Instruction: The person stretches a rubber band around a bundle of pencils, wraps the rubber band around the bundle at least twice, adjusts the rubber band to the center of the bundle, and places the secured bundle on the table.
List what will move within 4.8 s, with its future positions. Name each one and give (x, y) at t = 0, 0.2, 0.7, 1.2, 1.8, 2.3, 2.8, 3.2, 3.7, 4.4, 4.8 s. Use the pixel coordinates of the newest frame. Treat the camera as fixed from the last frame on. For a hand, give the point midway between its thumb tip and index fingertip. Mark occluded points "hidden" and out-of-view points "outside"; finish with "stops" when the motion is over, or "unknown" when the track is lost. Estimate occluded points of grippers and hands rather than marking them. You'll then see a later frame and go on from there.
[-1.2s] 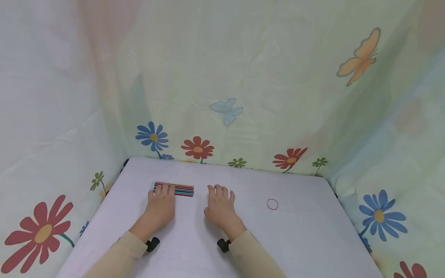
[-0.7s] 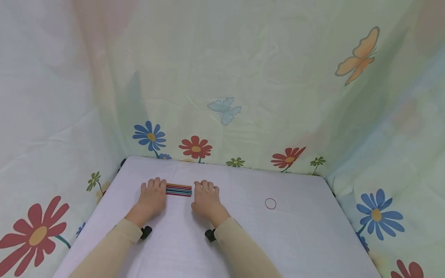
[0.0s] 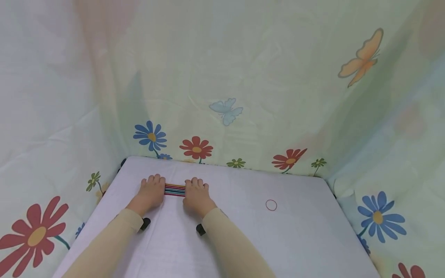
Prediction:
bundle of colored pencils: (173, 190) (173, 190) (172, 190) (172, 192) (171, 192) (171, 191) (175, 186) (178, 186) (179, 185) (185, 187) (186, 188)
left hand: (173, 187) (173, 187) (172, 187) (172, 189) (171, 190) (170, 190) (174, 186) (177, 185) (178, 185) (184, 187) (186, 187)
right hand: (195, 190) (195, 189) (193, 192) (192, 195) (190, 196) (192, 193) (196, 188) (199, 188) (204, 187) (218, 171) (219, 169)

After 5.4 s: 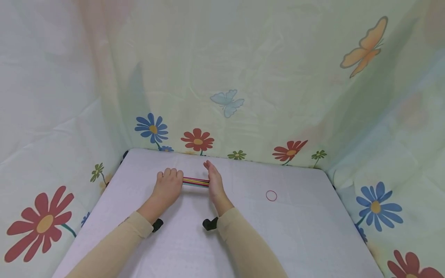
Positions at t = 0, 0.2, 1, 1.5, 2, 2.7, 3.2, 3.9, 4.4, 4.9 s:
red rubber band: (271, 195) (271, 195) (271, 195) hidden hidden (258, 189) (258, 194) (248, 197) (243, 196) (244, 193)
right hand: (218, 162) (215, 163) (253, 175) (276, 192) (279, 198) (272, 187) (272, 185) (263, 194) (257, 195) (255, 189)

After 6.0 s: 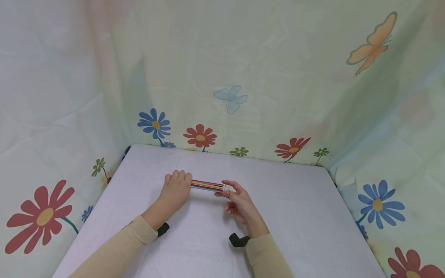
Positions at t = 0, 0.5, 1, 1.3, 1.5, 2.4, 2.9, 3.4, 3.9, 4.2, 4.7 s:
right hand: (232, 186) (227, 189) (228, 193) (225, 196) (225, 197) (238, 188) (239, 189) (243, 186) (238, 183) (233, 183) (232, 186)

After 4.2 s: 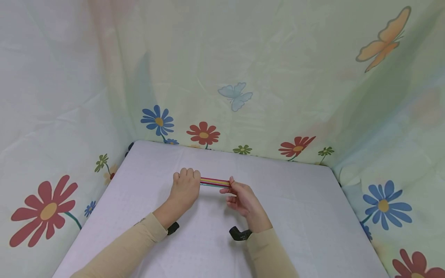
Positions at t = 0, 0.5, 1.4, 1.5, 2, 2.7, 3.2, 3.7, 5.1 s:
right hand: (236, 181) (235, 185) (242, 184) (240, 185) (234, 192) (231, 191) (244, 185) (246, 186) (238, 181)

